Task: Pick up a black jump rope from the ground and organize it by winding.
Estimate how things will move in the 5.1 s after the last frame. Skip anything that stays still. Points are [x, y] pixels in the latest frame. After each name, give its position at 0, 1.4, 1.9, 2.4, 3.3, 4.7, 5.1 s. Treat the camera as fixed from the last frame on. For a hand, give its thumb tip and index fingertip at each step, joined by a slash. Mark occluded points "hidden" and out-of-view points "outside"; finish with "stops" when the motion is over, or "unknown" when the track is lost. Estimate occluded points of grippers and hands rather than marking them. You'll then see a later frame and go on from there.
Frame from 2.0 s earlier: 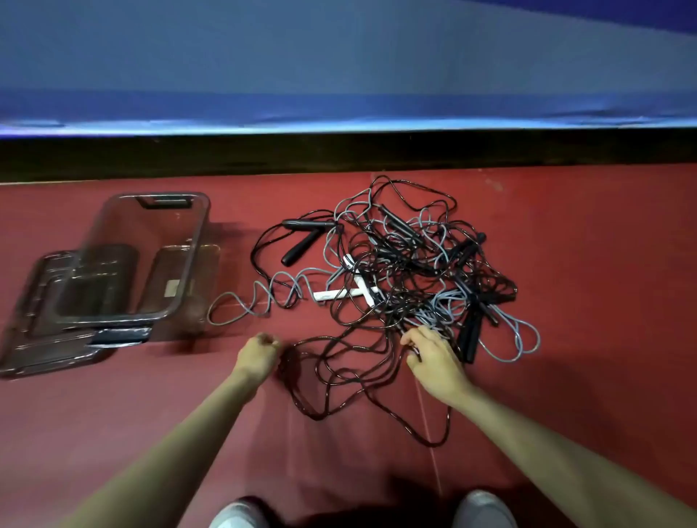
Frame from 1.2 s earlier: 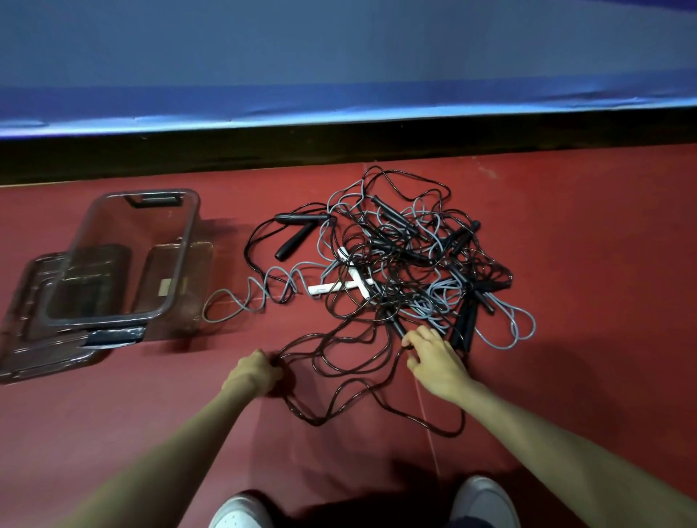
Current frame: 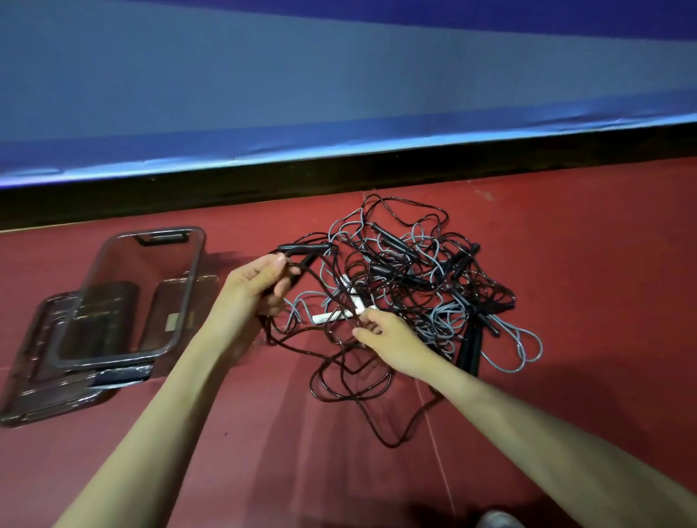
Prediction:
black jump rope: [348, 351] [343, 388] [336, 393] [328, 375] [311, 330] [360, 275] [360, 279]
left hand: [282, 256]/[299, 272] [285, 334]/[284, 316] [299, 353]/[307, 346] [319, 341]/[326, 335] [310, 279]/[304, 304] [350, 295]/[356, 263] [342, 287]/[343, 295]
right hand: [351, 331]/[359, 337] [406, 364]/[412, 370] [419, 427]/[409, 409] [393, 360]/[399, 361] [372, 315]/[376, 323] [378, 268]/[372, 285] [371, 280]/[370, 294]

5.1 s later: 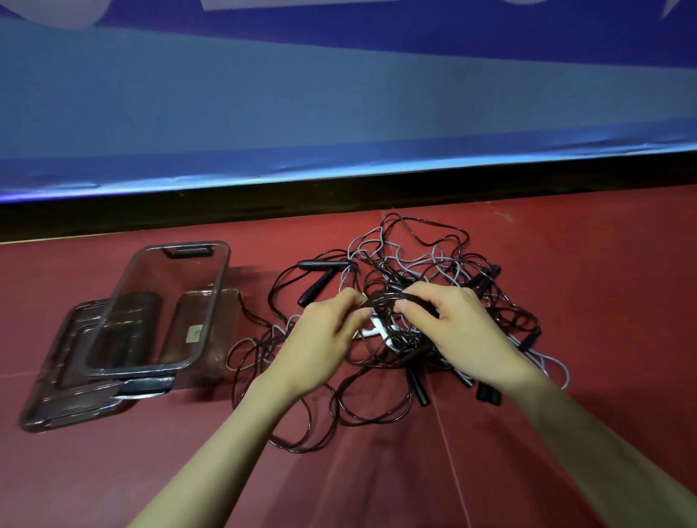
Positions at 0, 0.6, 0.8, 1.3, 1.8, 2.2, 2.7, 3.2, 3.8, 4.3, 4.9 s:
black jump rope: [387, 302] [357, 312] [372, 305] [414, 333] [416, 346] [412, 352] [406, 355] [410, 344] [450, 300] [481, 309] [466, 320]
left hand: [369, 308]/[369, 317] [265, 265]/[274, 276] [246, 285]/[252, 295] [321, 311]/[334, 279] [356, 325]/[353, 334] [318, 314]/[320, 325] [307, 306]/[309, 302] [327, 340]/[322, 334] [345, 310]/[353, 336] [380, 365]/[368, 391] [412, 409]/[394, 434]
right hand: [398, 303]/[397, 317] [422, 349]/[428, 360] [426, 325]/[431, 341] [402, 333]/[417, 353] [394, 361]/[396, 364] [407, 387]/[404, 395] [404, 375]/[404, 399] [416, 364]/[414, 381] [444, 311]/[435, 324] [473, 308]/[457, 317] [464, 304]/[455, 314]

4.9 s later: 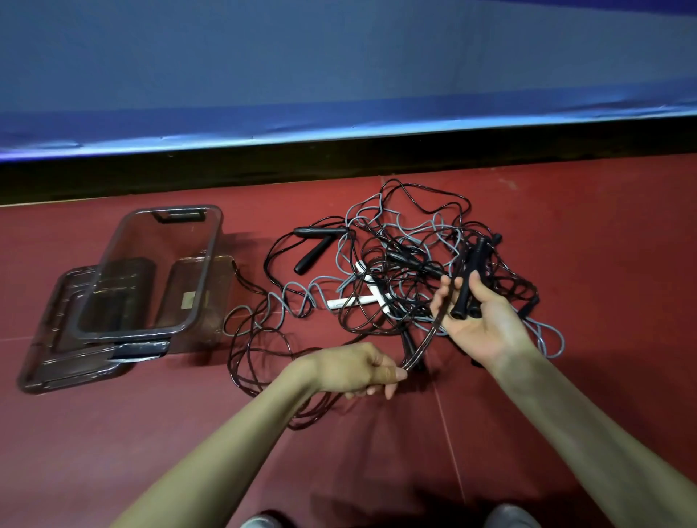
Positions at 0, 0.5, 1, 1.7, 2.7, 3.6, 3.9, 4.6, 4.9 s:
black jump rope: [466, 285] [439, 275] [388, 317] [366, 308] [380, 182] hidden hidden hidden hidden
left hand: [408, 373]/[389, 396] [351, 313]/[343, 323] [360, 285]/[352, 277] [330, 271]/[328, 294] [317, 110]/[321, 156] unknown
right hand: [464, 270]/[455, 280] [434, 279]/[431, 297] [385, 337]/[399, 356] [396, 315]/[387, 298] [412, 230]/[418, 171] unknown

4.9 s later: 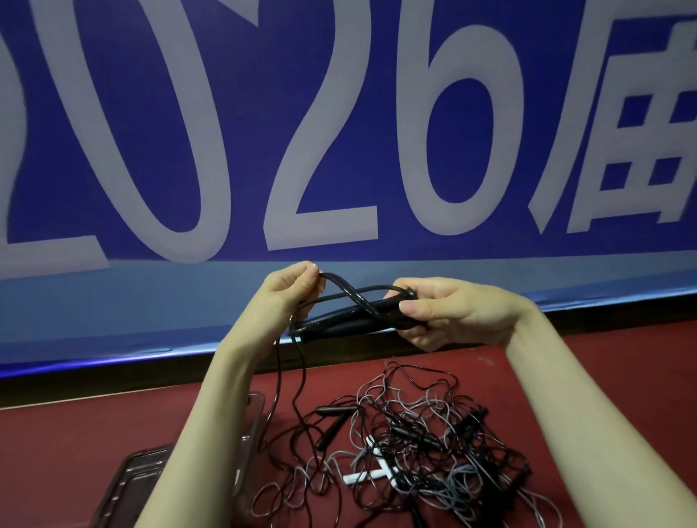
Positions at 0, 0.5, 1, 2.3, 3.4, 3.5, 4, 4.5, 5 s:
black jump rope: [354, 316] [330, 309] [361, 265] [371, 304] [356, 262] [369, 254] [379, 269] [380, 315] [362, 290]
left hand: [318, 264]/[317, 294] [330, 303]/[332, 317] [389, 306]/[371, 340] [373, 287]/[358, 292] [358, 286]/[380, 299] [373, 291]/[391, 309] [386, 282]/[367, 283] [378, 308]/[365, 319] [363, 283]/[370, 291]
right hand: [392, 314]/[398, 317] [367, 305]/[376, 305] [384, 267]/[392, 274] [395, 295]/[392, 286] [388, 260]/[390, 254] [400, 253]/[404, 247] [393, 264]/[394, 256] [399, 295]/[393, 287] [391, 274]/[385, 259]

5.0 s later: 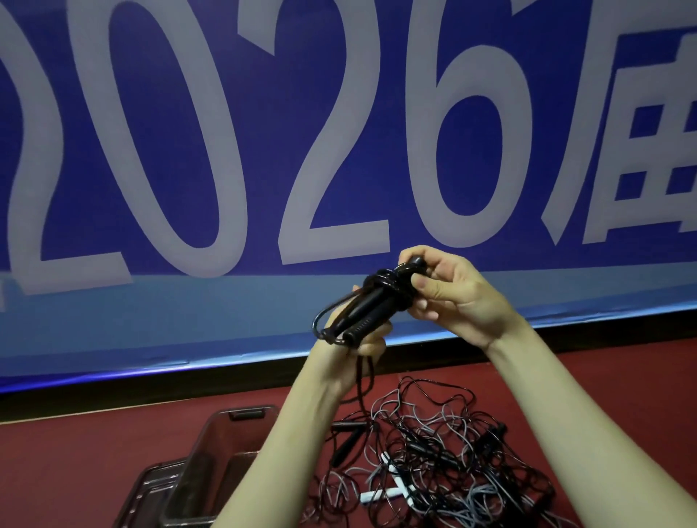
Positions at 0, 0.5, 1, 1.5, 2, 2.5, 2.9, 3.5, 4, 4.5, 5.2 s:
black jump rope: [376, 300] [403, 268] [396, 280] [399, 313] [383, 316] [381, 283] [404, 262] [409, 262] [415, 295] [419, 318] [371, 289]
left hand: [376, 294]/[384, 302] [408, 314]/[423, 323] [390, 309]/[393, 325] [386, 299]/[380, 299] [392, 295]/[398, 329] [379, 294]/[383, 307] [415, 316]/[415, 322] [411, 316]/[396, 326] [400, 292]/[382, 305] [405, 314]/[394, 334] [346, 274]/[359, 297]
right hand: [403, 284]/[397, 270] [430, 267]/[435, 257] [415, 277]/[417, 268] [418, 299]/[415, 291] [415, 294]/[409, 281] [412, 270]/[414, 258] [433, 258]/[437, 247] [436, 256]/[439, 245] [435, 280]/[431, 274] [439, 295]/[436, 288] [401, 277]/[400, 267]

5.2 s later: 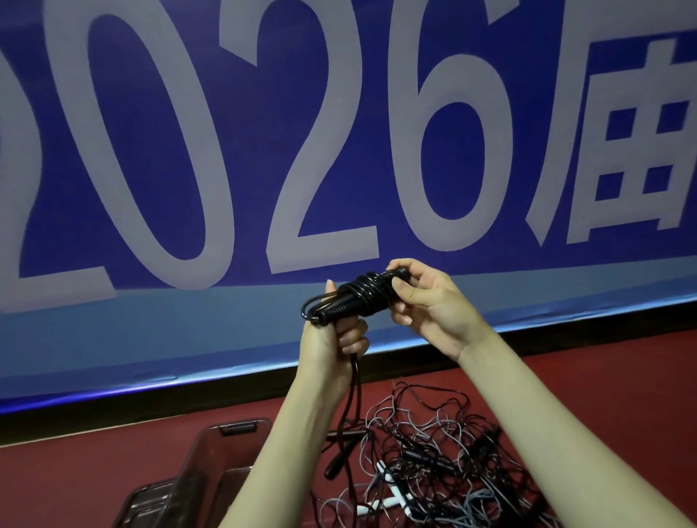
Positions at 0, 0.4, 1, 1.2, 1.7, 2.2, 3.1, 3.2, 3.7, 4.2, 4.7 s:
black jump rope: [357, 296] [364, 273] [398, 261] [392, 261] [388, 285] [390, 303] [383, 271] [385, 268] [368, 269] [377, 268] [382, 280]
left hand: [332, 282]/[346, 306] [344, 295]/[367, 318] [390, 304]/[383, 312] [384, 297]/[376, 308] [365, 308]/[355, 314] [371, 298]/[371, 311] [359, 293]/[370, 287] [362, 291]/[375, 290] [358, 301]/[356, 317] [345, 295]/[336, 313] [375, 304]/[355, 310]
right hand: [387, 283]/[386, 273] [393, 269]/[395, 258] [426, 261]/[429, 250] [420, 258]/[423, 247] [410, 277]/[413, 268] [408, 284]/[409, 276] [413, 262]/[416, 249] [414, 259]/[419, 246] [398, 263]/[402, 254] [409, 261]/[414, 252] [406, 267]/[409, 259]

